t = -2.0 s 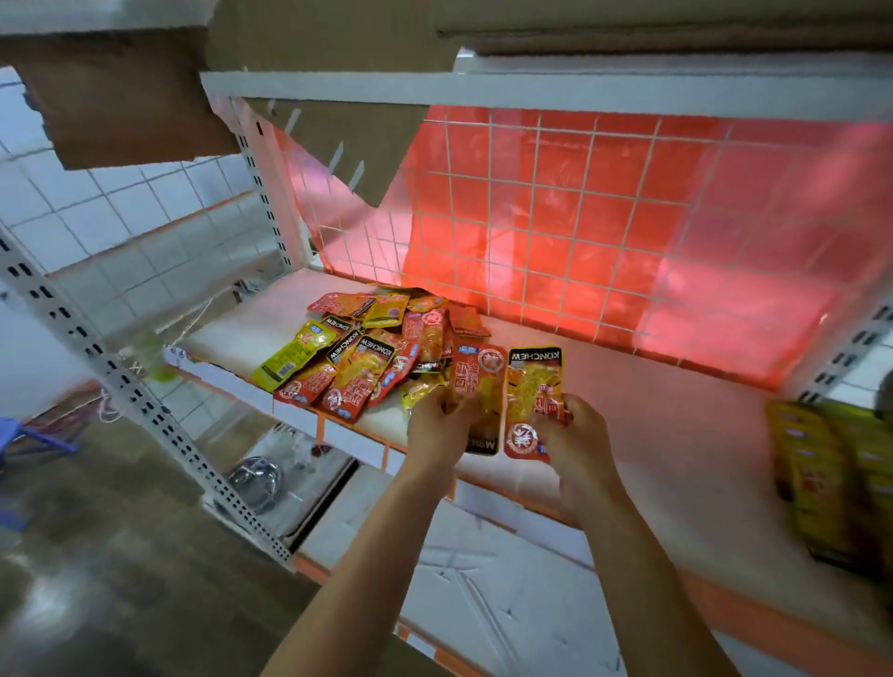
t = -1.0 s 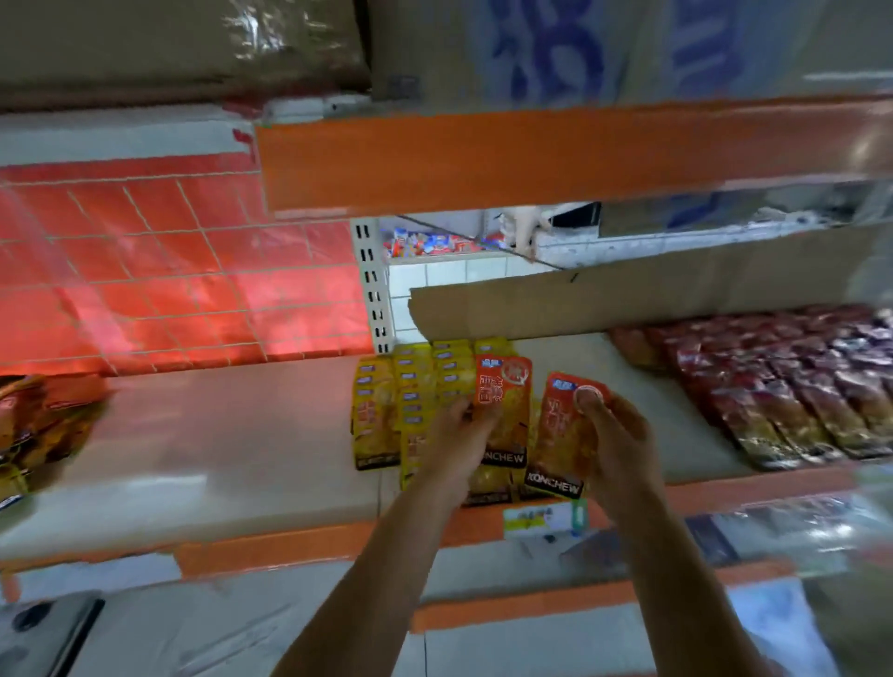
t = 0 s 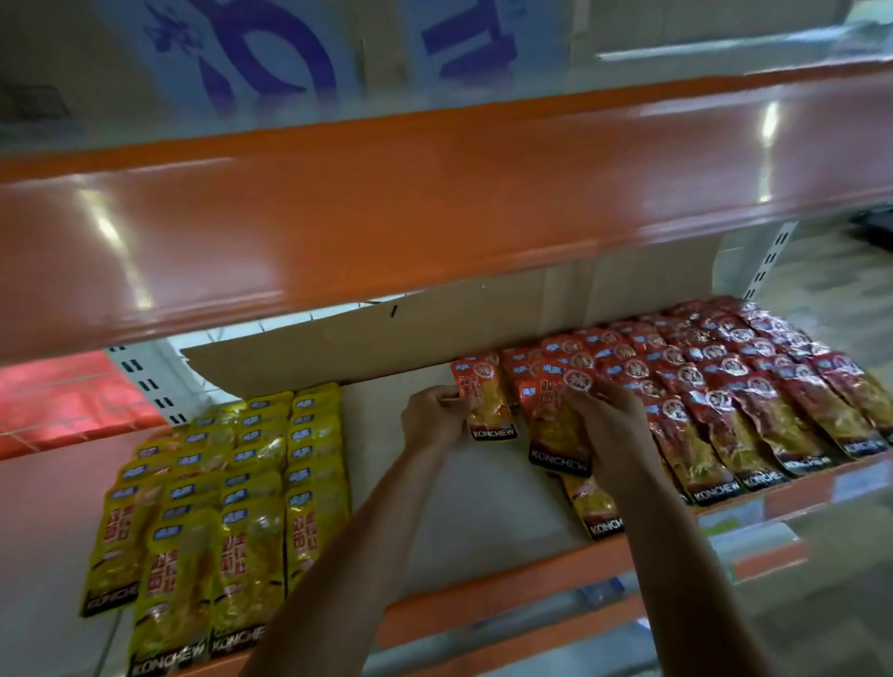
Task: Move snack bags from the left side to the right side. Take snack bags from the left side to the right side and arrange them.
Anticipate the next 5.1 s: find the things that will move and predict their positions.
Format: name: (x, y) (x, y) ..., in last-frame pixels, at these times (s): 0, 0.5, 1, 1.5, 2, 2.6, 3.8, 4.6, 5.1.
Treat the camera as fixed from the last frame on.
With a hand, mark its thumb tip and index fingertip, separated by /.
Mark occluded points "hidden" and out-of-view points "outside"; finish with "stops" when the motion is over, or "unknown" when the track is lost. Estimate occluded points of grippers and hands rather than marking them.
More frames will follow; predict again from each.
red Konchew snack bag: (484, 396) (490, 394) (483, 370) stops
red Konchew snack bag: (561, 417) (572, 400) (539, 399) (498, 412) (501, 415) (492, 395) stops
left hand: (478, 397)/(469, 394) (481, 391)/(468, 390) (515, 369)/(500, 364) (483, 396)/(468, 389) (490, 393)/(466, 392) (320, 488)/(313, 473) outside outside outside
right hand: (562, 385)/(559, 387) (568, 380)/(565, 372) (541, 382)/(542, 356) (537, 395)/(528, 367) (529, 403)/(521, 371) (343, 506)/(325, 466) outside outside outside

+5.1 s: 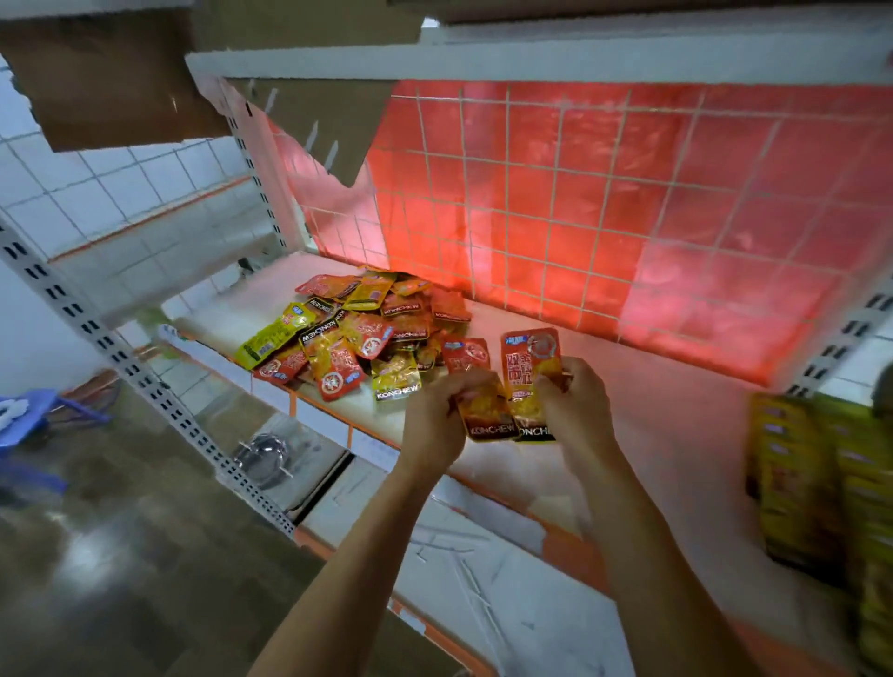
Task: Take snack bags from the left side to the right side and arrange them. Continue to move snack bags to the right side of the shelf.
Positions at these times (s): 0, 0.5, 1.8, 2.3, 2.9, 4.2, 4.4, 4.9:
red Konchew snack bag: (477, 388) (731, 517) outside outside outside hidden hidden hidden
red Konchew snack bag: (533, 382) (869, 567) outside outside outside outside hidden hidden
left hand: (467, 402)/(494, 376) (733, 570)/(772, 515) outside outside outside outside (759, 459)/(717, 427) (440, 370)/(411, 362)
right hand: (540, 376)/(544, 361) (801, 564)/(814, 528) outside outside outside outside (772, 483)/(767, 434) (472, 367)/(475, 354)

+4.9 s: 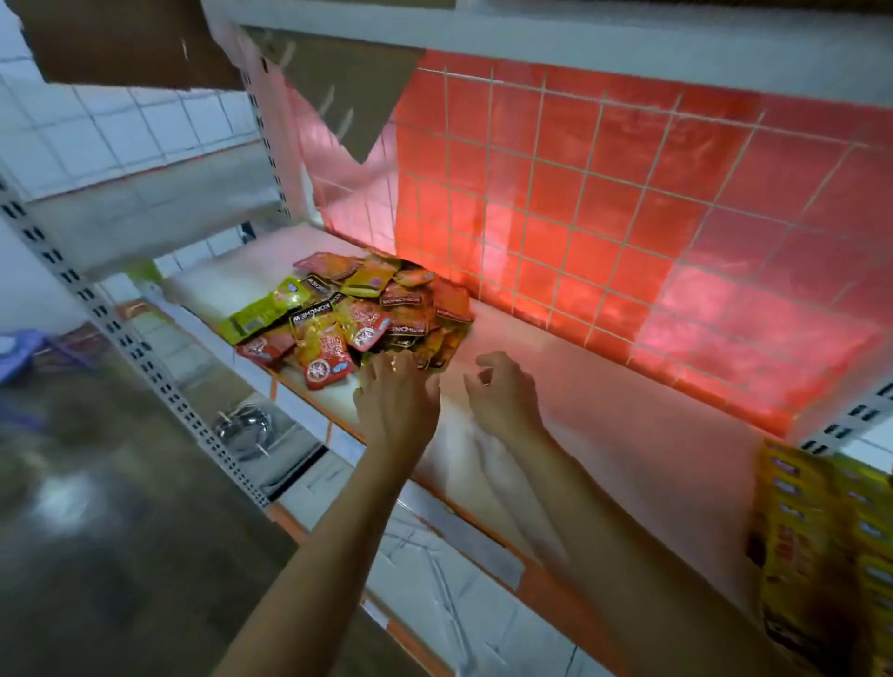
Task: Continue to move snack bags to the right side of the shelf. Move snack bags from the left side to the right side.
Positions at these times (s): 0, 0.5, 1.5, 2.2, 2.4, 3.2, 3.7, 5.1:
yellow Konchew snack bag: (409, 381) (408, 376) (789, 561) (835, 633) (817, 667) (817, 667) hidden hidden
yellow Konchew snack bag: hidden (439, 344) (889, 520) outside (867, 615) (805, 658) stops
left hand: (436, 374)/(406, 361) (421, 374)/(374, 353) (747, 533)/(739, 530) (782, 568)/(753, 564) (831, 550)/(806, 548) (759, 567)/(721, 565) (542, 406)/(526, 368) (429, 355)/(396, 293)
right hand: (471, 376)/(475, 362) (436, 356)/(454, 351) outside/(884, 527) outside (883, 614)/(892, 611) (853, 564)/(837, 542) (567, 411)/(568, 383) (466, 348)/(495, 339)

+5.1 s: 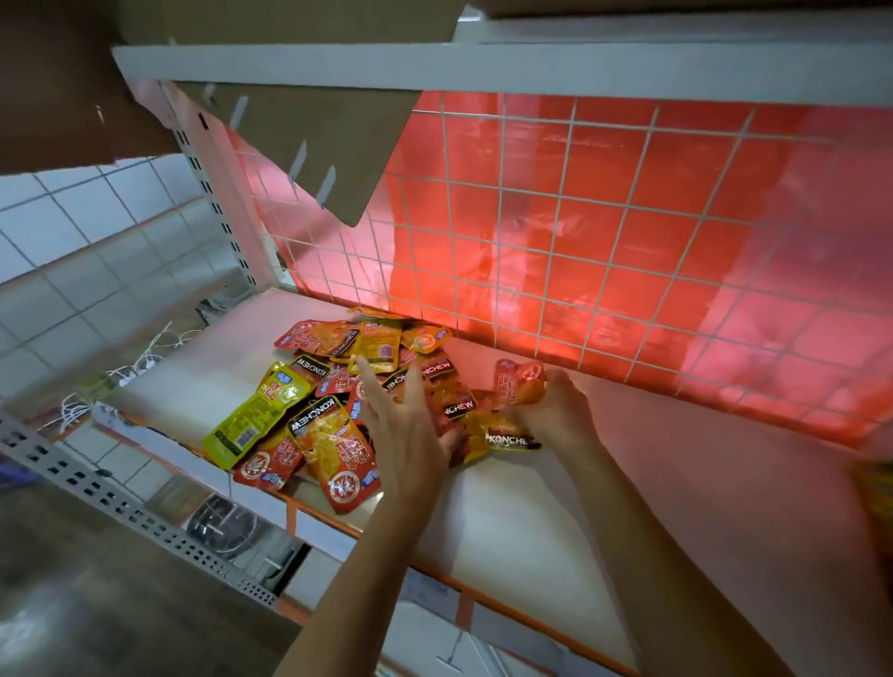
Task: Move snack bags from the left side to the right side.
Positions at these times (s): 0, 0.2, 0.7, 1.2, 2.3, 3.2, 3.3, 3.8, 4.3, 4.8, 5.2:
red Konchew snack bag: hidden (463, 412) (606, 415) outside outside outside outside outside stops
red Konchew snack bag: (516, 403) (547, 419) (704, 481) outside hidden hidden hidden outside outside outside outside
left hand: (466, 430)/(413, 366) (473, 433)/(447, 361) (596, 453)/(598, 449) outside outside outside outside outside outside outside outside
right hand: (503, 412)/(530, 393) (535, 434)/(540, 416) (668, 503)/(700, 446) outside unknown

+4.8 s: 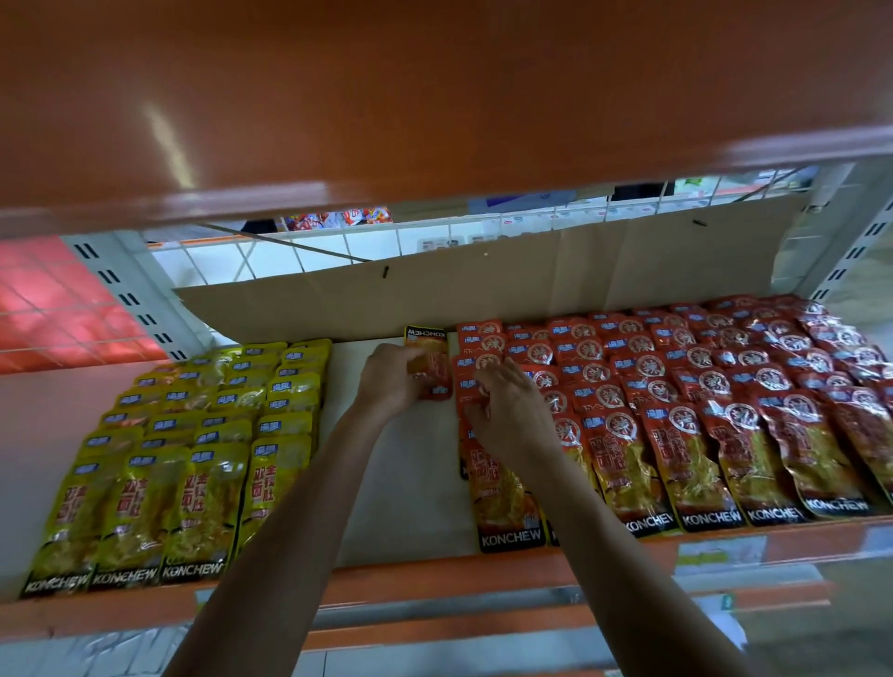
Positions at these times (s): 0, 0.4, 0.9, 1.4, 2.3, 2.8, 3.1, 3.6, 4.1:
red Konchew snack bag: (428, 362) (436, 355) (434, 359) (399, 352) (410, 374) (435, 360) (439, 357) (432, 357) (432, 357)
left hand: (441, 384)/(435, 355) (451, 377)/(438, 351) (433, 380)/(426, 365) (394, 348)/(402, 331) (409, 384)/(411, 352) (444, 378)/(437, 349) (455, 366)/(447, 350) (369, 385)/(376, 360) outside
right hand: (469, 399)/(473, 361) (448, 407)/(440, 394) (440, 413)/(436, 393) (452, 388)/(449, 352) (440, 391)/(439, 387) (452, 421)/(446, 370) (446, 414)/(441, 386) (387, 409)/(385, 376) (10, 523)/(15, 470)

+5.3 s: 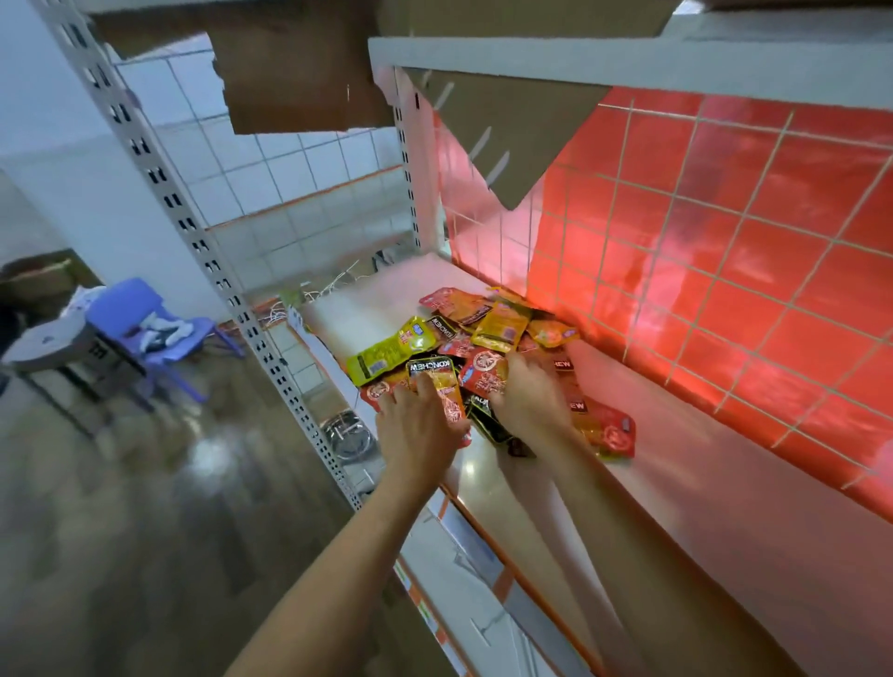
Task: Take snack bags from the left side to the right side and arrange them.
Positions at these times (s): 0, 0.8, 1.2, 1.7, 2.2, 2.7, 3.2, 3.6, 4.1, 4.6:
red Konchew snack bag: (444, 394) (510, 524) outside hidden hidden hidden hidden hidden hidden hidden
red Konchew snack bag: (487, 373) (614, 551) outside hidden hidden hidden hidden hidden hidden hidden
left hand: (466, 421)/(419, 382) (509, 474)/(505, 467) outside outside unknown
right hand: (493, 391)/(509, 356) (605, 535)/(601, 503) outside unknown

